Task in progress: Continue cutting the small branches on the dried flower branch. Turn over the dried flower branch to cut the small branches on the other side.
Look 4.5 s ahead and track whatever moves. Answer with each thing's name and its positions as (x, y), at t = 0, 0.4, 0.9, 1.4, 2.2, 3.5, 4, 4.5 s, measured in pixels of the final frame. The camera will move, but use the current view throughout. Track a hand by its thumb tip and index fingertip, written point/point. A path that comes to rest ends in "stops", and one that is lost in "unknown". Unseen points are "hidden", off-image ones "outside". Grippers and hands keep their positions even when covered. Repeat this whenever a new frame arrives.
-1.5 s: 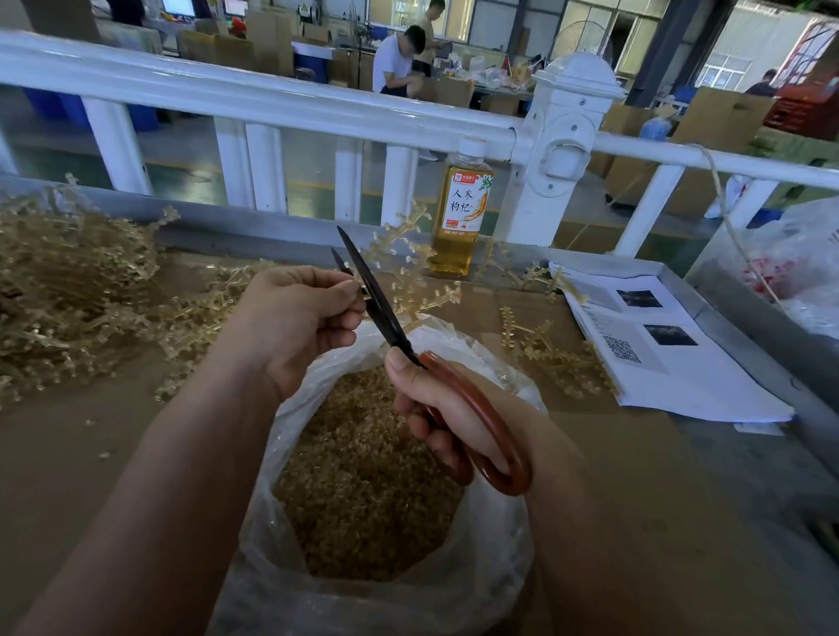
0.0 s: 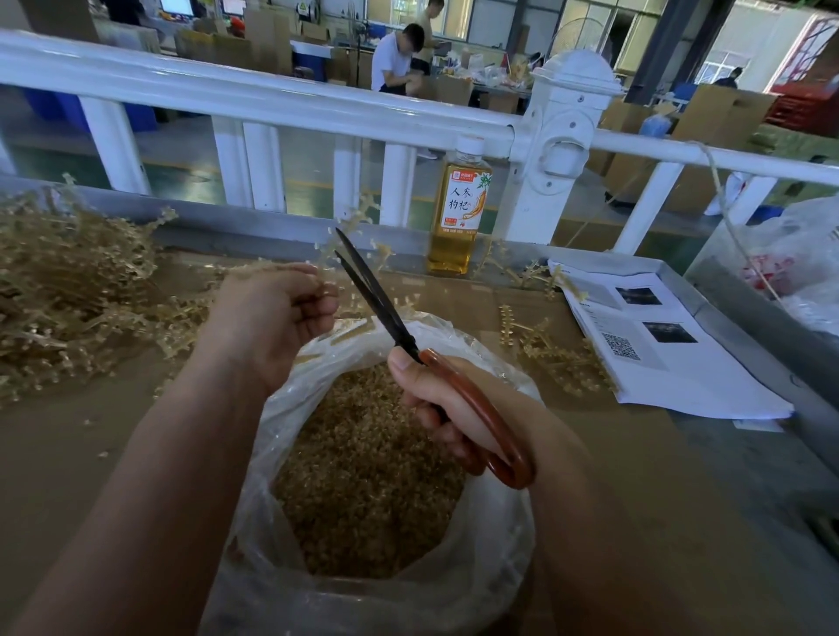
red-handled scissors: (419, 358) (420, 356) (431, 344) (510, 297) (494, 302) (494, 291) (505, 296) (506, 296)
golden dried flower branch: (351, 262) (407, 289) (303, 271) (415, 317) (426, 306) stops
left hand: (314, 284)/(328, 278) (365, 314)/(373, 316) (306, 277)/(327, 285) (404, 342)/(405, 341) (434, 343)/(436, 350) (434, 324)/(434, 348) (449, 328)/(447, 344) (439, 333)/(444, 344)
right hand: (376, 348)/(391, 401) (379, 340)/(400, 390) (390, 328)/(405, 371) (439, 308)/(464, 316) (412, 326)/(445, 319) (416, 324)/(452, 311) (416, 329)/(455, 311) (419, 337)/(448, 311)

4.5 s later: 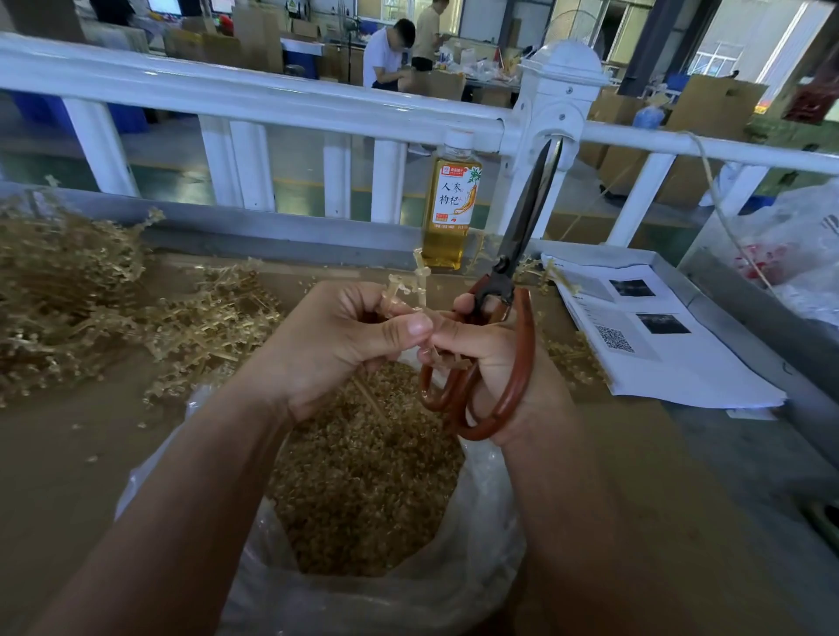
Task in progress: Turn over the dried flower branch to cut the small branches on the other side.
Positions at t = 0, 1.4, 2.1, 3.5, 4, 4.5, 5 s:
red-handled scissors: (497, 288) (487, 291) (477, 291) (396, 340) (385, 351) (447, 310) (471, 299)
golden dried flower branch: (412, 299) (389, 287) (381, 274) (275, 230) (280, 229) (370, 282) (406, 277)
left hand: (428, 328)/(433, 339) (404, 311)/(421, 302) (388, 276)/(392, 301) (280, 232)/(291, 216) (284, 229)/(291, 202) (391, 302)/(413, 293) (429, 299)/(414, 342)
right hand: (408, 332)/(438, 306) (396, 326)/(437, 305) (398, 316)/(431, 309) (352, 328)/(368, 374) (343, 338)/(362, 381) (382, 337)/(403, 332) (394, 334)/(431, 318)

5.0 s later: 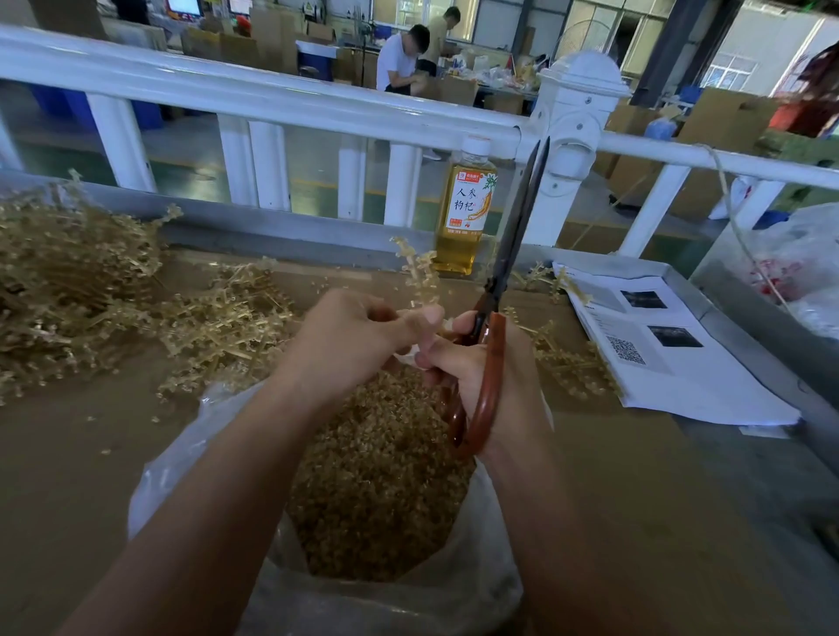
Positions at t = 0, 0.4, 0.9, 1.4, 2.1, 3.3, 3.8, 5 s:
red-handled scissors: (486, 307) (485, 300) (480, 298) (400, 360) (415, 359) (412, 357) (413, 364) (425, 354)
golden dried flower branch: (422, 282) (426, 269) (420, 278) (305, 231) (324, 250) (318, 243) (311, 223) (391, 273)
left hand: (445, 305)/(428, 348) (410, 308)/(420, 318) (402, 309)/(410, 318) (331, 255)/(328, 264) (359, 282)/(352, 287) (352, 280)/(346, 283) (331, 264)/(323, 269) (368, 299)/(377, 304)
right hand: (408, 339)/(445, 324) (403, 324)/(444, 324) (404, 297)/(428, 326) (364, 347)/(378, 390) (374, 344)/(393, 387) (381, 353)/(393, 389) (380, 353)/(393, 392) (381, 339)/(396, 397)

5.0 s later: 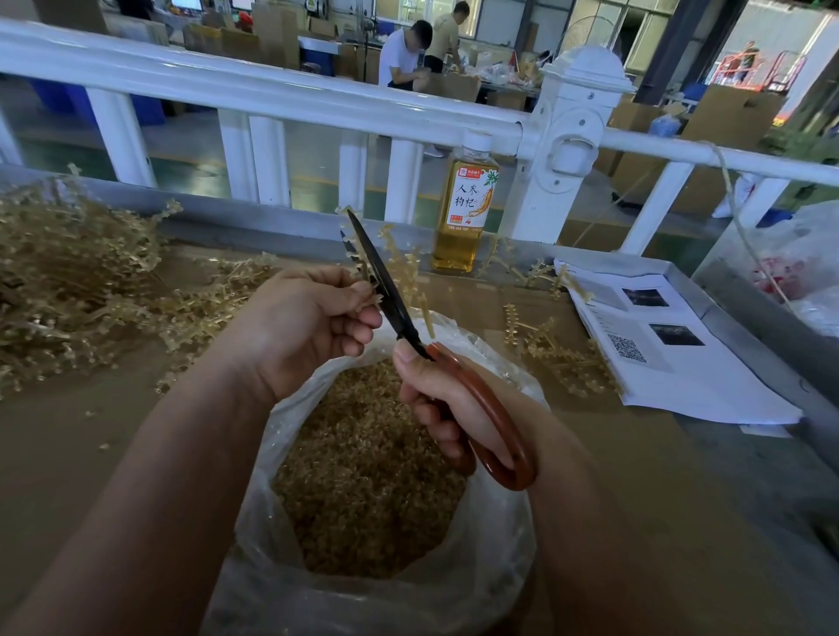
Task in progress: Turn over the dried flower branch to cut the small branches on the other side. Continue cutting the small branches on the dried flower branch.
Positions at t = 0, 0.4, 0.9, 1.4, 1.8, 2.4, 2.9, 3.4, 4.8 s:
red-handled scissors: (423, 350) (420, 350) (408, 360) (408, 364) (433, 346) (426, 357) (428, 351) (441, 369) (487, 294)
golden dried flower branch: (391, 269) (393, 270) (389, 279) (317, 265) (335, 259) (363, 278) (373, 277) (338, 271) (428, 311)
left hand: (368, 294)/(376, 299) (368, 294)/(377, 301) (345, 289)/(353, 290) (304, 261)/(311, 270) (327, 271)/(322, 268) (369, 297)/(369, 292) (388, 296)/(395, 293) (352, 278)/(347, 271) (429, 329)/(447, 348)
right hand: (380, 334)/(395, 392) (377, 335)/(396, 390) (377, 356)/(370, 385) (374, 368)/(394, 402) (393, 336)/(412, 383) (384, 341)/(405, 406) (390, 340)/(401, 409) (404, 380)/(447, 419) (425, 327)/(456, 316)

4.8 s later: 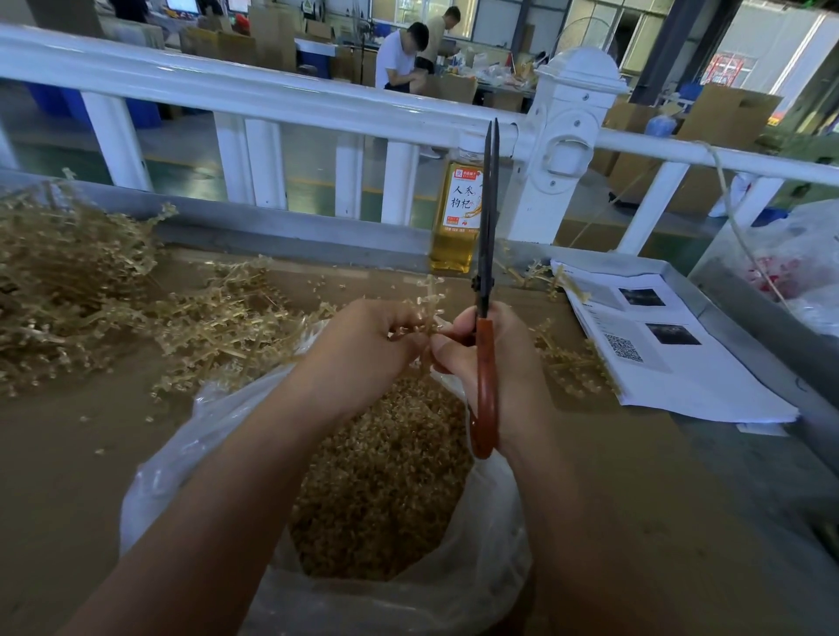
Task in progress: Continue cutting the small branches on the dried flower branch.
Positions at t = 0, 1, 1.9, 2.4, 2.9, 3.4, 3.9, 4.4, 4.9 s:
red-handled scissors: (484, 295) (496, 292) (413, 348) (416, 358) stops
golden dried flower branch: (425, 312) (431, 314) (353, 275) (351, 276) (358, 277) (352, 272) (351, 274) (345, 272) (346, 269)
left hand: (425, 330)/(443, 349) (424, 318)/(424, 336) (349, 264)/(356, 266) (350, 265)/(352, 263) (353, 274)/(351, 270) (351, 269)/(344, 263) stops
right hand: (422, 328)/(452, 317) (429, 329)/(463, 316) (379, 331)/(390, 372) (379, 346)/(395, 385) (386, 362)/(403, 399) (382, 352)/(408, 386) (384, 358)/(409, 377) (381, 360)/(406, 383) (395, 362)/(396, 377)

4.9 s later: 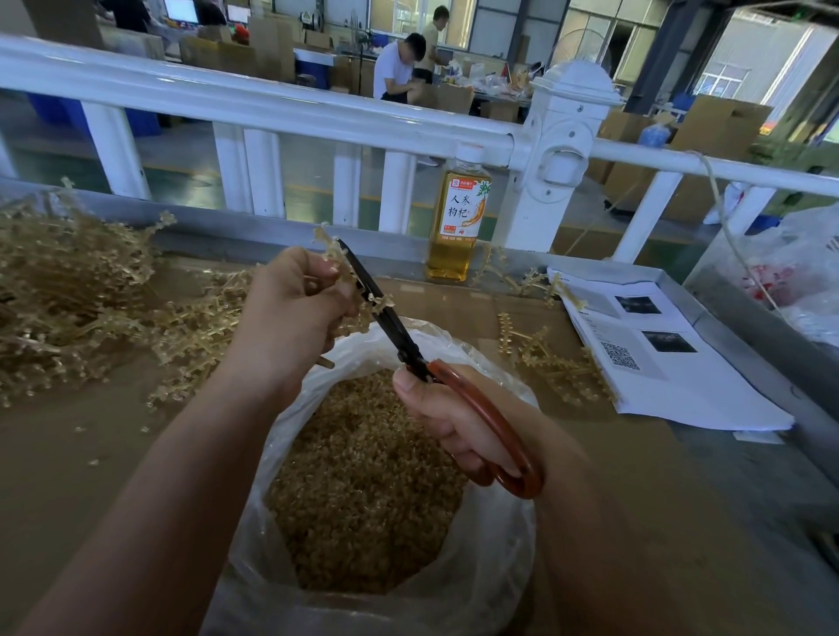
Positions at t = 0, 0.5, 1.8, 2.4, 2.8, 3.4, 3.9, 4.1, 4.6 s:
red-handled scissors: (418, 367) (427, 362) (476, 309) (482, 309) (490, 305) (448, 333) (415, 364) (417, 363) (422, 357)
golden dried flower branch: (343, 279) (338, 275) (423, 337) (426, 344) (426, 340) (376, 288) (359, 288) (360, 289) (370, 306)
left hand: (347, 282)/(340, 278) (337, 285)/(328, 281) (423, 357)/(427, 368) (433, 355)/(431, 388) (414, 352)/(421, 388) (357, 281)/(389, 309) (340, 266)/(355, 285) (339, 276)/(358, 284) (363, 289)/(380, 292)
right hand: (392, 374)/(393, 388) (390, 362)/(409, 390) (416, 335)/(448, 323) (413, 337)/(453, 331) (419, 330)/(459, 329) (410, 317)/(413, 360) (382, 356)/(395, 405) (383, 357)/(395, 409) (387, 347)/(401, 412)

